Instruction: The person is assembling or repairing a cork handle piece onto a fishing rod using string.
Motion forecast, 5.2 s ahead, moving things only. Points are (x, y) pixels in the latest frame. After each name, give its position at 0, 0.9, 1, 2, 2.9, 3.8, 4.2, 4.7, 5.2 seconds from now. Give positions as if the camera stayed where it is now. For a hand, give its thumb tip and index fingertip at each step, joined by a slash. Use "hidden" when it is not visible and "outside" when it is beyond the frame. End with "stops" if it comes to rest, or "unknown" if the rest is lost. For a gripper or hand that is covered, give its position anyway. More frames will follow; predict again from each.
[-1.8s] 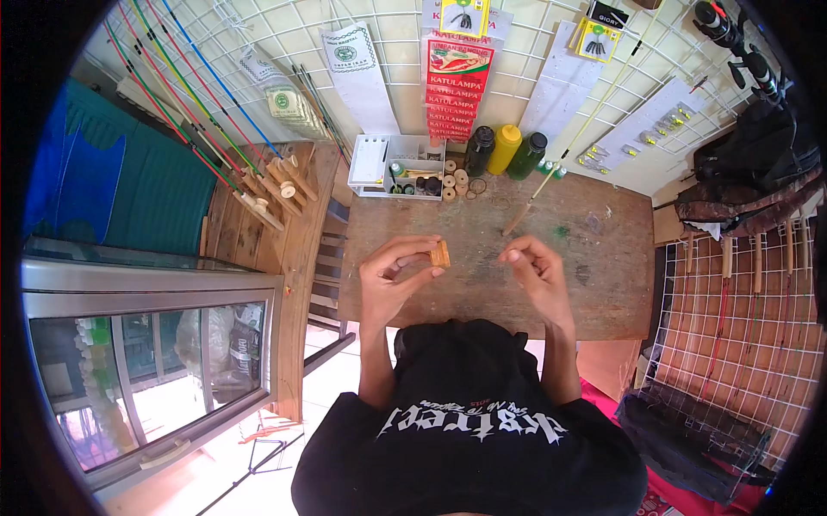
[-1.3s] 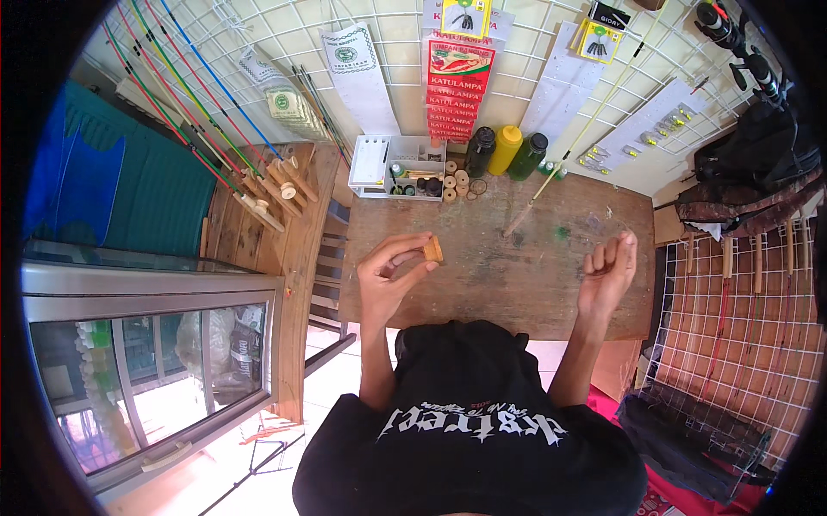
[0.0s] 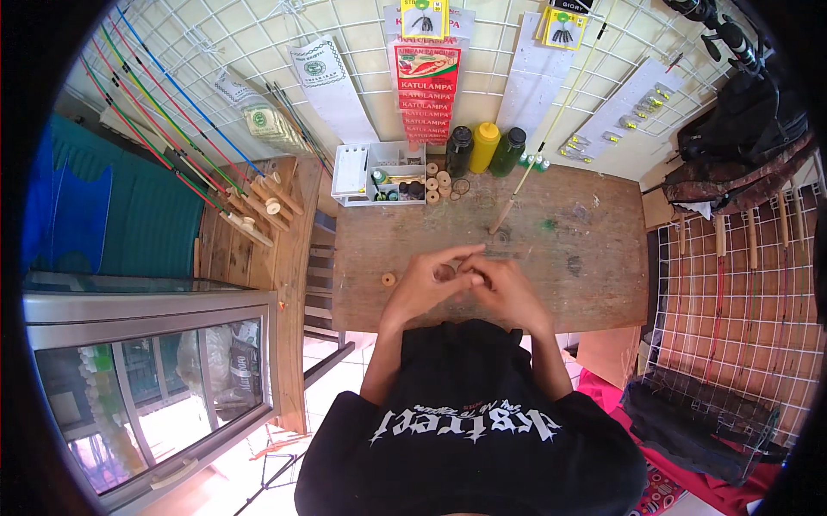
left hand: (469, 274)/(470, 252) (419, 254)/(416, 248) (415, 253)/(411, 249) (351, 246)/(347, 248) (400, 259)/(395, 257) (444, 291)/(433, 282) (449, 289)/(444, 279) (453, 284)/(450, 279) (404, 266)/(399, 264)
right hand: (469, 276)/(469, 272) (579, 244)/(572, 246) (588, 242)/(580, 245) (603, 245)/(607, 237) (471, 272)/(473, 275) (455, 288)/(458, 293) (457, 278)/(457, 284) (460, 279)/(459, 289) (525, 212)/(534, 200)

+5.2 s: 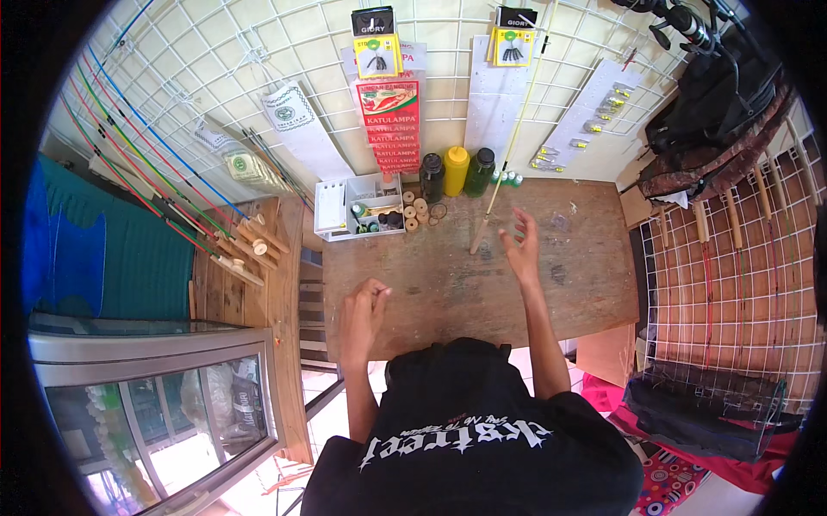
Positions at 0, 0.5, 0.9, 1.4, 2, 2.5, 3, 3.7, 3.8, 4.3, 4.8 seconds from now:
thin clear fishing line: hidden hidden hidden (472, 258) (454, 260) (510, 265) (483, 256) (503, 248) (508, 244) (515, 243) (524, 257)
left hand: (391, 294)/(386, 292) (417, 294)/(412, 279) (482, 271)/(479, 250) (399, 237)/(404, 237) (336, 226)/(344, 223) (483, 244)/(490, 256) (415, 186)/(428, 197) (360, 163)/(380, 162) (359, 160)/(380, 158) (370, 161)/(375, 145) (414, 201)/(401, 173)
right hand: (503, 230)/(511, 217) (498, 246)/(503, 233) (491, 268)/(496, 250) (520, 257)/(520, 250) (537, 271)/(539, 267) (531, 273)/(532, 274) (546, 296)/(550, 298) (623, 287)/(627, 290) (630, 289)/(633, 293) (651, 297)/(651, 301) (616, 268)/(610, 268)

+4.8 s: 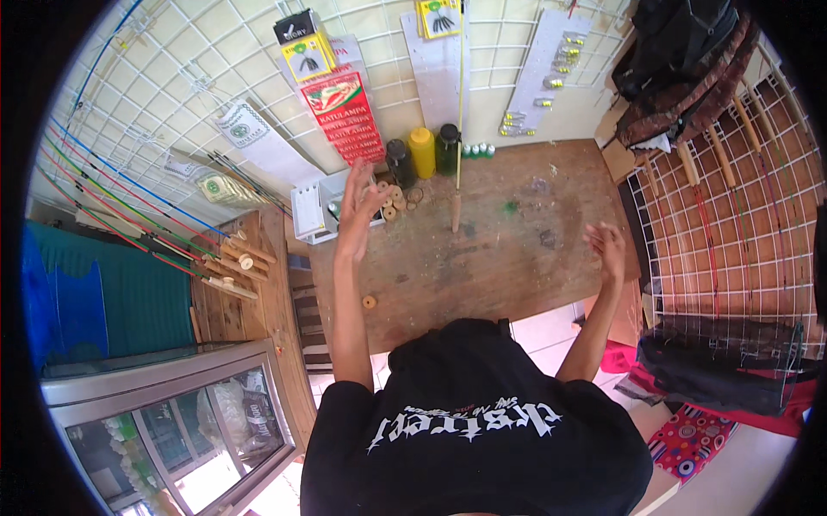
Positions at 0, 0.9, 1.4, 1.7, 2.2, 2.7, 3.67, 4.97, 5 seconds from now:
thin clear fishing line: (503, 227) (525, 250) hidden hidden hidden hidden (463, 254) hidden hidden
left hand: (380, 189)/(365, 164) (440, 279)/(443, 281) (354, 298)/(356, 302) (300, 298)/(303, 299) (387, 277)/(383, 277) (345, 298)/(342, 303) (340, 312)/(337, 317) (391, 293)/(387, 296) (384, 294)/(380, 297)
right hand: (607, 225)/(601, 226) (614, 197)/(610, 197) (657, 178)/(652, 179) (660, 179)/(656, 178) (534, 192)/(552, 167) (585, 189)/(579, 197) (592, 196)/(588, 203) (447, 271)/(454, 278) (454, 263)/(460, 272)

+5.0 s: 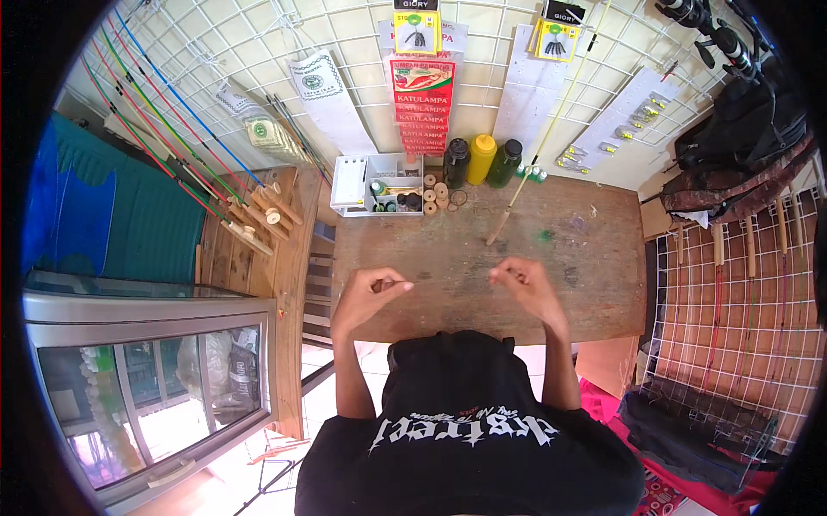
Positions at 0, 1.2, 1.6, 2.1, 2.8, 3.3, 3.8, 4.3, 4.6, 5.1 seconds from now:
small wooden spool: hidden (388, 290) (419, 255) (449, 244) (457, 258) (449, 265) (462, 290) (454, 284) (466, 289) (474, 292)
left hand: (411, 288)/(405, 290) (393, 295)/(387, 278) (424, 268)/(418, 250) (435, 253)/(437, 239) (445, 264)/(444, 255) (441, 267)/(442, 253) (455, 287)/(445, 258) (435, 282)/(450, 264) (453, 290)/(464, 277) (482, 308)/(476, 277)
right hand: (488, 277)/(490, 286) (462, 293)/(464, 291) (469, 269)/(472, 270) (460, 269)/(465, 268) (467, 272)/(467, 274) (457, 283)/(458, 282) (476, 290)/(479, 289) (476, 298)/(476, 297) (503, 290)/(502, 288) (509, 295)/(509, 291)

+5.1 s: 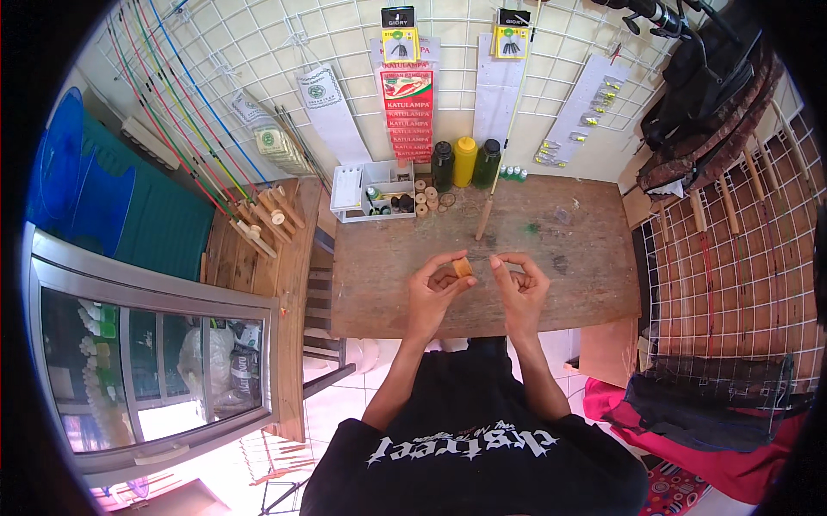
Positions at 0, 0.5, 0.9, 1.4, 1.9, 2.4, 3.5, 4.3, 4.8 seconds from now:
small wooden spool: (463, 267) (472, 267) (464, 261) (459, 262) (462, 265) (464, 268) (477, 283) (467, 275) (465, 275)
left hand: (471, 281)/(463, 254) (476, 281)/(467, 251) (465, 271)/(458, 249) (454, 263)/(453, 252) (463, 275)/(455, 254) (466, 279)/(458, 258) (480, 294)/(476, 273) (472, 282)/(467, 263) (467, 282)/(464, 265)
right hand: (494, 262)/(494, 260) (483, 257)/(483, 256) (480, 270)/(481, 266) (475, 281)/(475, 276) (478, 289)/(477, 284) (473, 292)/(475, 278) (481, 261)/(485, 257) (485, 278)/(485, 269) (484, 285)/(481, 276)

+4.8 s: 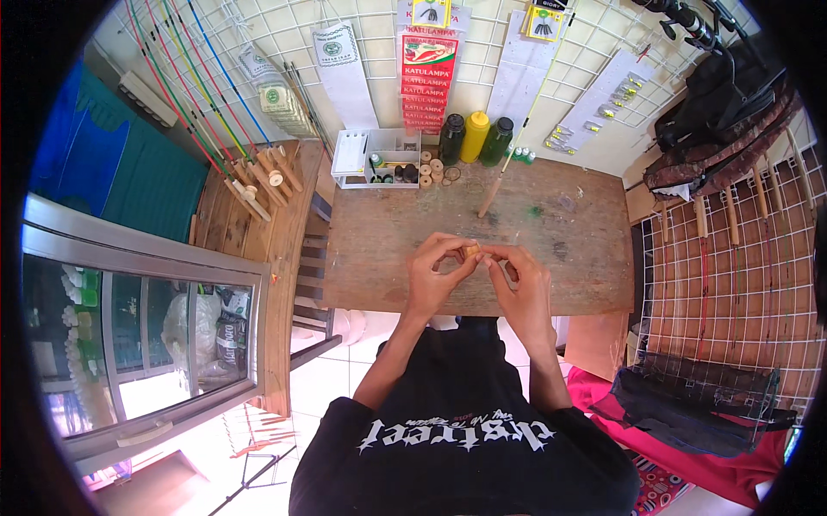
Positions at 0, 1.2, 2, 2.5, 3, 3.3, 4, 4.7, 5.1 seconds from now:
small wooden spool: (473, 252) (475, 248) (479, 256) (491, 263) (486, 239) (482, 219) (476, 207) (482, 211) (495, 226)
left hand: (474, 259)/(473, 241) (476, 256)/(473, 239) (477, 260)/(476, 244) (493, 269)/(495, 251) (486, 244)/(487, 228) (482, 226)/(481, 211) (476, 212)/(466, 198) (479, 213)/(471, 201) (491, 231)/(487, 216)
right hand: (494, 263)/(492, 254) (493, 265)/(484, 258) (490, 272)/(485, 269) (504, 253)/(503, 249) (496, 219)/(498, 212) (495, 210)/(497, 203) (491, 216)/(492, 209) (491, 233)/(491, 229) (510, 207)/(511, 201)

